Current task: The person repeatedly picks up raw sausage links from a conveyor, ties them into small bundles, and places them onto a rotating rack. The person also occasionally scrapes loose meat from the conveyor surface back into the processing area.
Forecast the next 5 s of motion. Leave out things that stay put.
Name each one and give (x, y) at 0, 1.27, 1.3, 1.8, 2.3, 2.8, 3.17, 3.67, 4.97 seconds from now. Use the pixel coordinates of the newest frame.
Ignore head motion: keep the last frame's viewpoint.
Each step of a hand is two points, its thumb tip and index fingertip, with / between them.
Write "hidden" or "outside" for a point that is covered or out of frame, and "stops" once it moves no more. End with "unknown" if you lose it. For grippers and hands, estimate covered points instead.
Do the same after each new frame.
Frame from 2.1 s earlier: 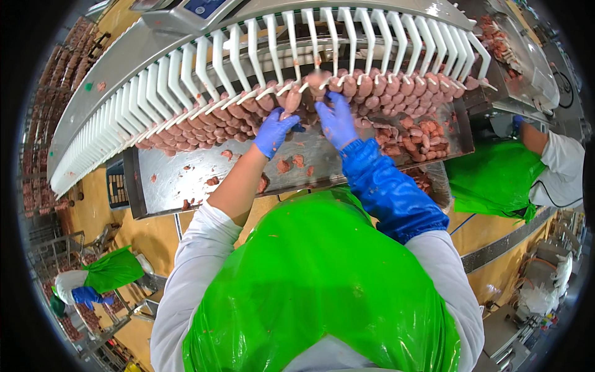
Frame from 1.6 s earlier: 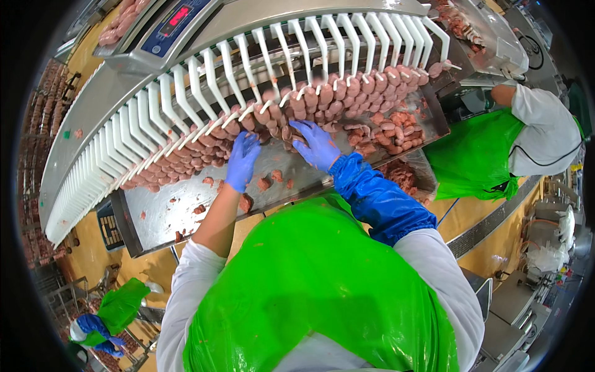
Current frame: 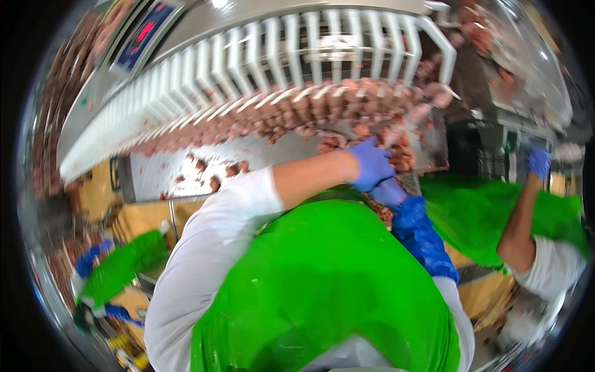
string of raw sausage links with loose casing: (400, 135) (384, 162) (385, 162) (374, 148) (358, 145) (363, 128) (403, 110) (459, 163) (382, 146)
left hand: (379, 183)/(390, 176) (388, 172)/(387, 171) (391, 175)/(387, 175) (366, 174)/(364, 180) (359, 187)/(349, 192) (361, 174)/(354, 172) (412, 126)/(413, 94) (377, 188)/(376, 177) (386, 150)/(387, 156)
right hand: (366, 183)/(364, 173) (389, 175)/(391, 158) (390, 175)/(392, 160) (406, 179)/(404, 176) (399, 190)/(402, 190) (380, 174)/(383, 151) (391, 134)/(379, 113) unknown

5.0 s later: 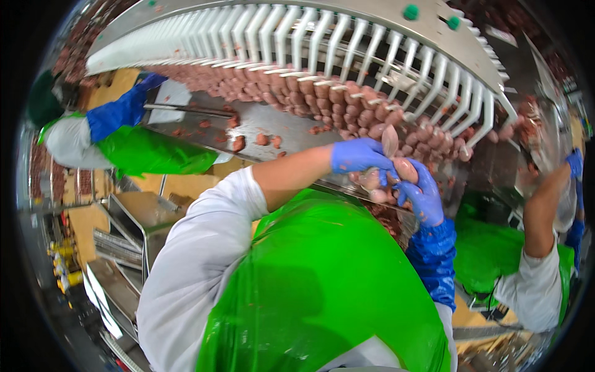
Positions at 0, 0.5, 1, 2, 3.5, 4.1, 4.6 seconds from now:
string of raw sausage links with loose casing: (389, 167) (398, 181) (376, 145) (414, 142) (379, 156) (389, 173) (410, 190)
left hand: (390, 171)/(389, 177) (384, 208)/(385, 206) (361, 157)/(364, 149) (396, 150)/(407, 136) (388, 145)/(394, 157) (379, 133)/(379, 136) (402, 194)/(401, 192)
right hand: (403, 182)/(400, 162) (409, 177)/(405, 157) (400, 148)/(397, 130) (409, 155)/(406, 141) (367, 196)/(365, 177) (431, 217)/(433, 211) (414, 201)/(416, 183)

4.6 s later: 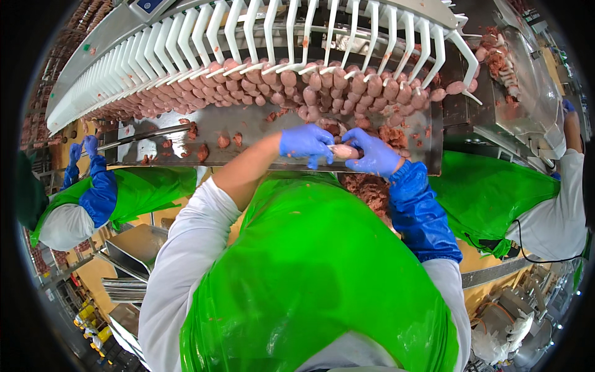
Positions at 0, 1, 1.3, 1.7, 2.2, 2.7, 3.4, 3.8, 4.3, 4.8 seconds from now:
string of raw sausage links with loose casing: (340, 151) (363, 149) (384, 149) (348, 146) (349, 141) (338, 132) (308, 131) (303, 135) (294, 123) (291, 82)
left hand: (330, 158)/(332, 156) (310, 160)/(314, 136) (374, 169)/(384, 153) (328, 159)/(331, 157) (311, 154)/(309, 146) (293, 132)/(288, 133) (299, 145)/(293, 143) (288, 149)/(289, 149) (269, 138)/(287, 130) (280, 102)/(282, 90)
right hand: (349, 162)/(347, 141) (419, 158)/(417, 161) (394, 154)/(391, 151) (377, 144)/(377, 139) (399, 138)/(398, 137) (429, 161)/(429, 159) (310, 142)/(308, 116) (310, 135)/(304, 105) (310, 146)/(304, 118) (296, 54)/(291, 40)

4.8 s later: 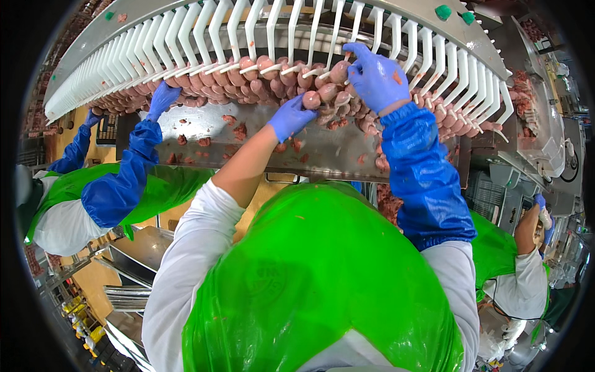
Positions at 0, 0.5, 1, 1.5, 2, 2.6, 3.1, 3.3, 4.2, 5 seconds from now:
long chain of raw sausage links: (407, 161) (398, 157) (402, 159) (391, 138) (317, 141) (307, 129) (232, 127) (241, 128) stops
pile of loose sausage meat: (425, 153) (425, 153) (425, 153) (425, 153) (425, 153) (425, 153) (425, 153) (414, 160) (384, 160) (384, 173)
left hand: (319, 111)/(318, 98) (261, 150)/(260, 139) (365, 167)/(371, 156) (349, 133)/(355, 128) (270, 139)/(265, 128) (293, 126)/(289, 119) (209, 131)/(207, 132) (265, 156)/(251, 144) (326, 136)/(318, 120) (397, 171)/(385, 158)
right hand: (352, 65)/(348, 49) (403, 159)/(405, 152) (394, 157)/(391, 153) (386, 150)/(380, 133) (389, 167)/(396, 154) (390, 166)/(397, 154) (438, 166)/(449, 165) (438, 163)/(442, 166) (438, 144)/(445, 145) (400, 155)/(400, 149)

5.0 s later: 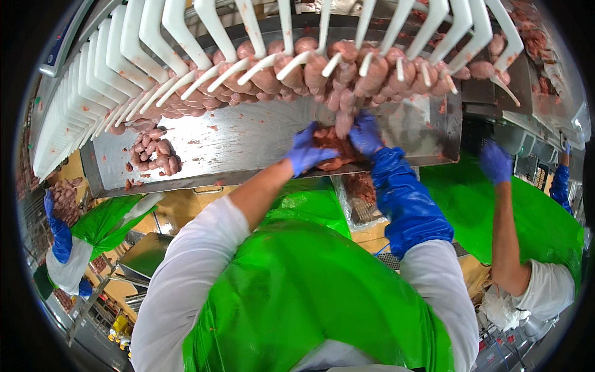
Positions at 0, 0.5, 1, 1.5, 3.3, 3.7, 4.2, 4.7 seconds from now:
long chain of raw sausage links: (152, 152) (152, 152) (152, 152) (151, 153) (155, 172) (213, 167) (191, 179) (160, 174)
pile of loose sausage meat: (335, 149) (339, 149) (364, 189) stops
left hand: (337, 153)/(321, 135) (346, 151)/(349, 135) (254, 154)/(257, 137) (172, 178)/(171, 173) (170, 183)/(162, 156) (206, 189)/(211, 174) (193, 190)/(209, 180) (166, 177)/(180, 174)
right hand: (344, 127)/(345, 117) (339, 133)/(332, 133) (429, 191)/(432, 188) (280, 134)/(276, 124) (207, 197)/(213, 194) (351, 148)/(353, 143) (235, 206)/(216, 189) (170, 185)/(161, 158)

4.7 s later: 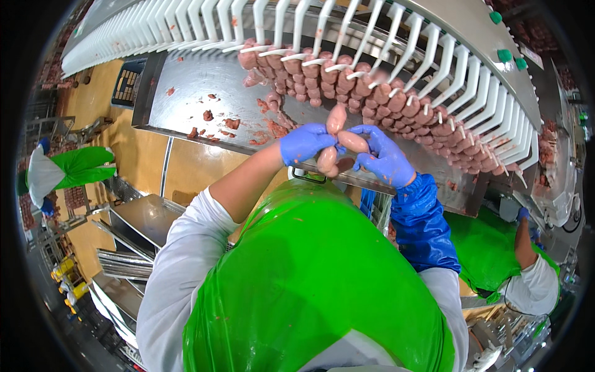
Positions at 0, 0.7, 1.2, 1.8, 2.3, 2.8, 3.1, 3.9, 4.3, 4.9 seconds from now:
long chain of raw sausage links: (337, 141) (221, 116) (211, 106) (283, 127) (326, 126) (256, 94) (228, 112) (154, 113) (184, 64) (184, 64)
left hand: (337, 147)/(341, 151) (212, 106)/(229, 98) (215, 91)/(212, 85) (276, 145)/(280, 134) (266, 115)/(267, 110) (269, 123)/(275, 117) (241, 118)/(243, 123) (164, 109)/(172, 97) (196, 85)/(197, 82) (250, 128)/(253, 120)
right hand: (359, 156)/(351, 131) (248, 128)/(232, 100) (215, 84)/(210, 78) (332, 122)/(336, 117) (445, 183)/(445, 177) (274, 109)/(269, 80) (259, 116)/(250, 96) (183, 119)/(173, 110) (181, 17)/(180, 13) (433, 190)/(434, 181)

